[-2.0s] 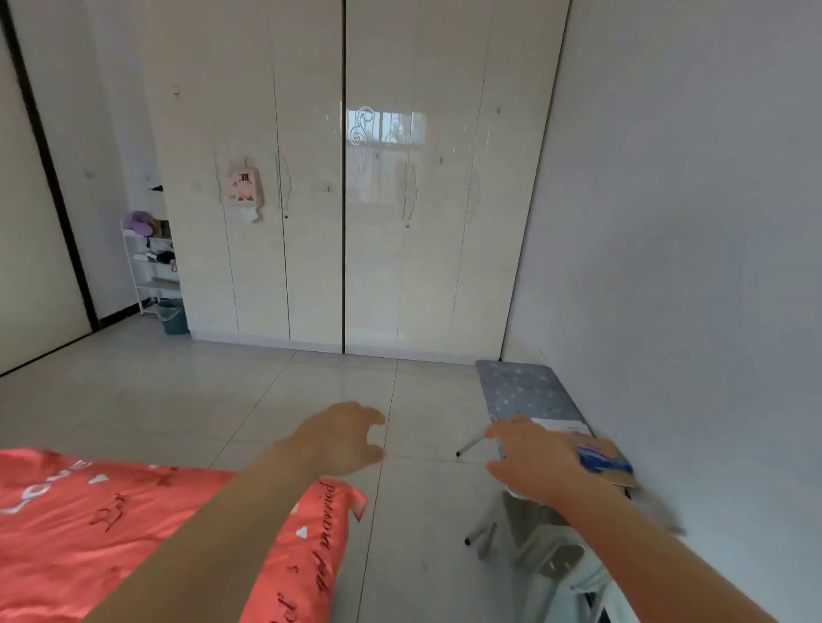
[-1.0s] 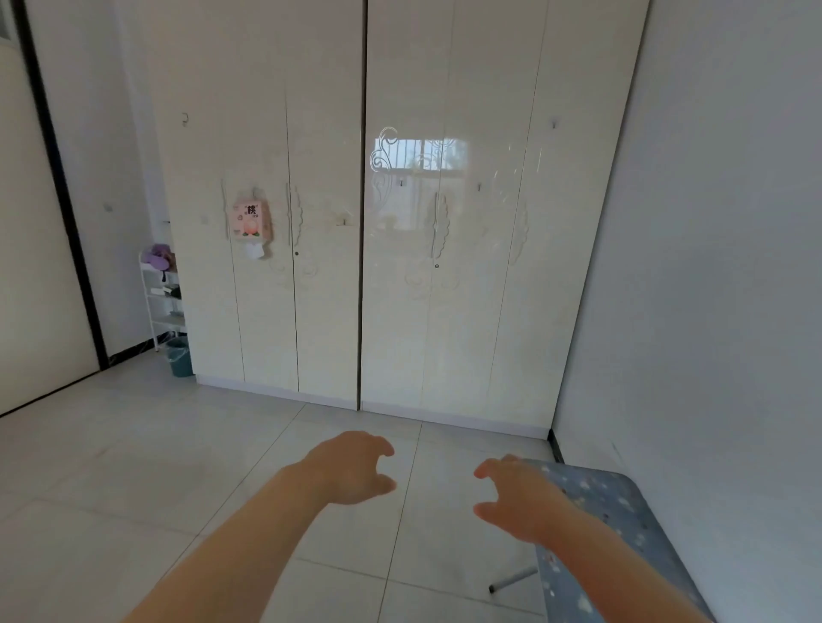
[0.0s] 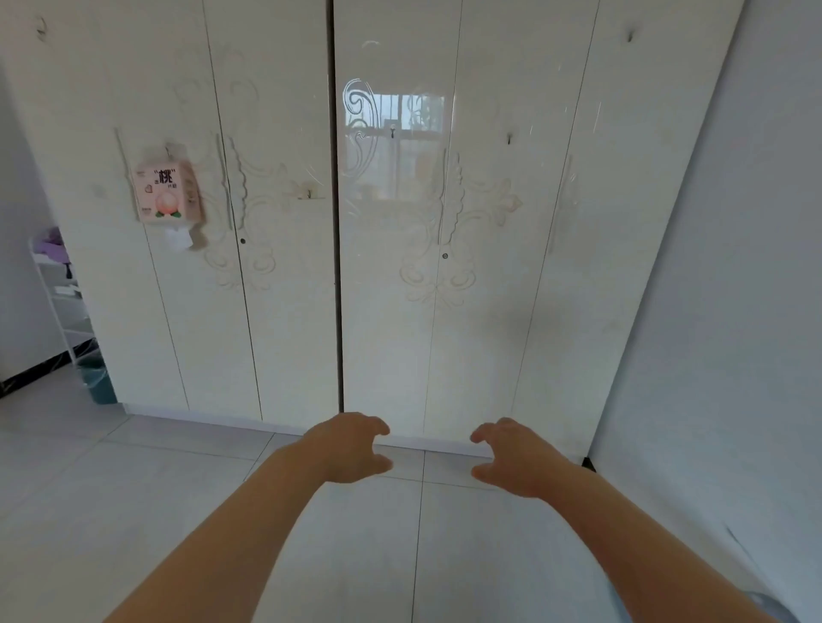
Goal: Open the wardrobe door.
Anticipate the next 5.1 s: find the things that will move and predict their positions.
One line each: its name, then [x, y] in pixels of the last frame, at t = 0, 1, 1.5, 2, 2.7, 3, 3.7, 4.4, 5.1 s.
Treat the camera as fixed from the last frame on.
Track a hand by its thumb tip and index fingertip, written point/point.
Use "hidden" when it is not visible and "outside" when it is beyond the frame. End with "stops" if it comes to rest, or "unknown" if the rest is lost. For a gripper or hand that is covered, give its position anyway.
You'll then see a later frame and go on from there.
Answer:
cream wardrobe door with keyhole: [498, 212] [498, 212] [498, 212] [498, 212] [491, 179] [490, 178] [499, 159] [566, 162] [598, 164]
left hand: [396, 457]/[392, 421] [402, 271]/[405, 261] [421, 221]/[424, 206] [436, 195]/[438, 178] [438, 199]/[441, 181] [436, 194]/[441, 181] [467, 188]/[474, 169] [554, 215]/[562, 189] [591, 225]/[598, 195]
right hand: [469, 466]/[468, 431] [427, 281]/[432, 273] [432, 230]/[437, 222] [446, 191]/[460, 176] [456, 178]/[450, 180] [462, 181]/[457, 181] [478, 149]/[489, 142] [564, 161]/[566, 139] [606, 165]/[610, 150]

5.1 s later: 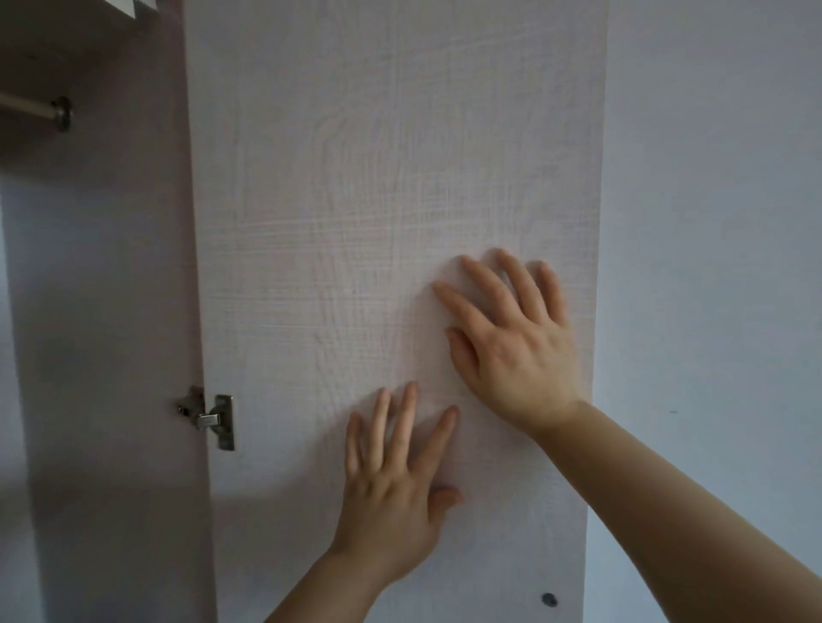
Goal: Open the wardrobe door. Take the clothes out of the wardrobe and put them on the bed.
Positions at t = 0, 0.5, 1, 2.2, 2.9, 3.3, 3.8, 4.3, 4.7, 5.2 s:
cream wardrobe door with keyhole: [401, 315] [439, 310] [233, 347] stops
left hand: [454, 487]/[443, 400] [415, 500]/[403, 418] outside unknown
right hand: [456, 319]/[449, 279] [428, 366]/[408, 328] outside unknown

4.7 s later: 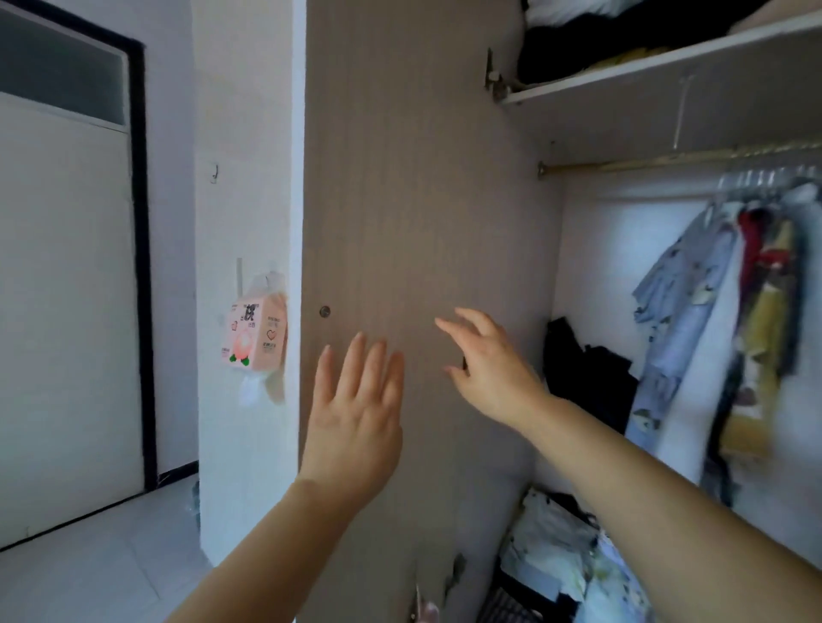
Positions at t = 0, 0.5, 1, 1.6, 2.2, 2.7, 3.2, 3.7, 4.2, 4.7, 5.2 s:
light blue cartoon T-shirt on hanger: [678, 315] [678, 315] [678, 315] [678, 315] [678, 315] [725, 260] [711, 270] [691, 262] [710, 316] outside hidden
left hand: [381, 414]/[382, 359] [643, 451]/[637, 391] [780, 383]/[774, 332] outside [798, 217]/[774, 199] outside [711, 281]/[708, 245] [694, 251]/[675, 219] [712, 281]/[691, 243] outside unknown
right hand: [445, 361]/[435, 312] [729, 409]/[716, 358] outside outside outside/[821, 155] [763, 215]/[764, 196] [737, 207]/[737, 189] [741, 184]/[744, 172] [792, 255]/[792, 234] outside unknown

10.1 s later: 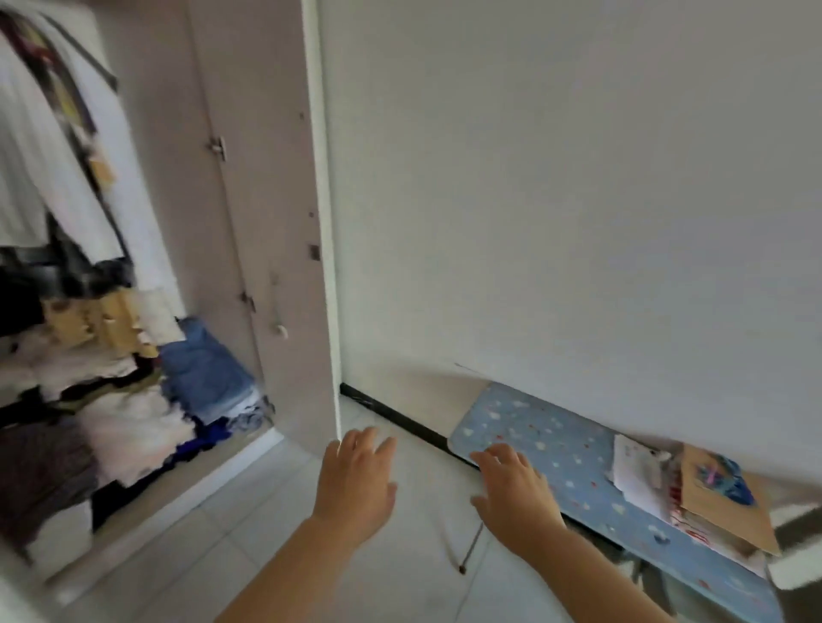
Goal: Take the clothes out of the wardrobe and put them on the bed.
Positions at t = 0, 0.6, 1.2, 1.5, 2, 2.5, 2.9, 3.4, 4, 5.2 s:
white lettered shirt on hanger: [45, 161] [45, 161] [45, 161] [45, 161] [45, 161] outside outside outside [173, 246] outside
left hand: [404, 464]/[400, 418] [185, 356]/[165, 325] [79, 247]/[60, 224] [27, 185]/[10, 161] outside outside outside outside [118, 165]/[93, 129] outside
right hand: [467, 485]/[466, 440] [246, 340]/[235, 322] [136, 246]/[124, 235] [73, 195]/[55, 172] outside outside outside outside [136, 161]/[145, 132] unknown

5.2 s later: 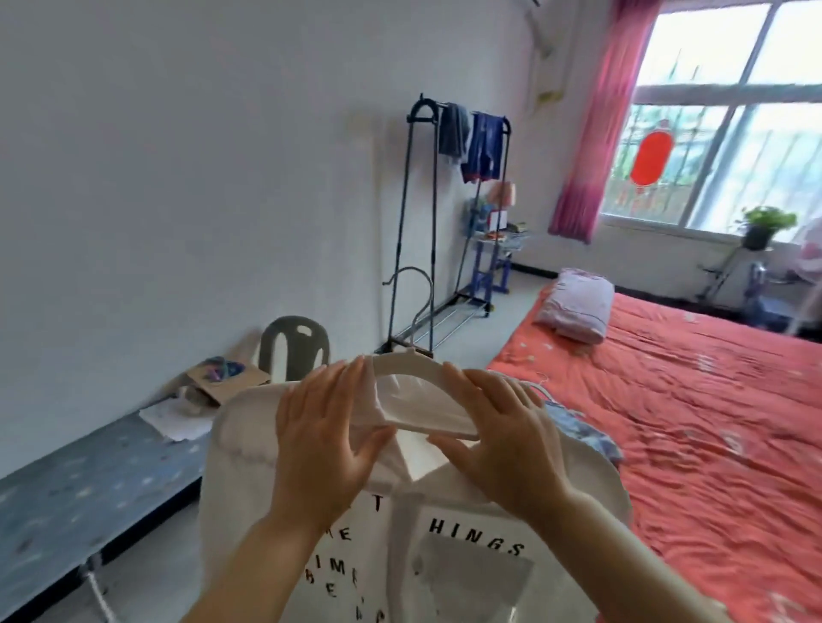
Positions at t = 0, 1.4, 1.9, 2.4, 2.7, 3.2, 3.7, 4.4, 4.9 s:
white lettered shirt on hanger: [417, 533] [537, 402] [528, 422] [485, 419] [485, 419] hidden hidden hidden hidden
left hand: [400, 421]/[362, 358] [536, 350]/[526, 335] [526, 361]/[519, 344] [484, 341]/[475, 330] [406, 346]/[393, 336] [43, 577]/outside unknown
right hand: [431, 434]/[446, 365] [552, 368]/[561, 336] [549, 390]/[550, 375] [504, 349]/[500, 339] [436, 344]/[425, 327] [162, 484]/[118, 462] unknown

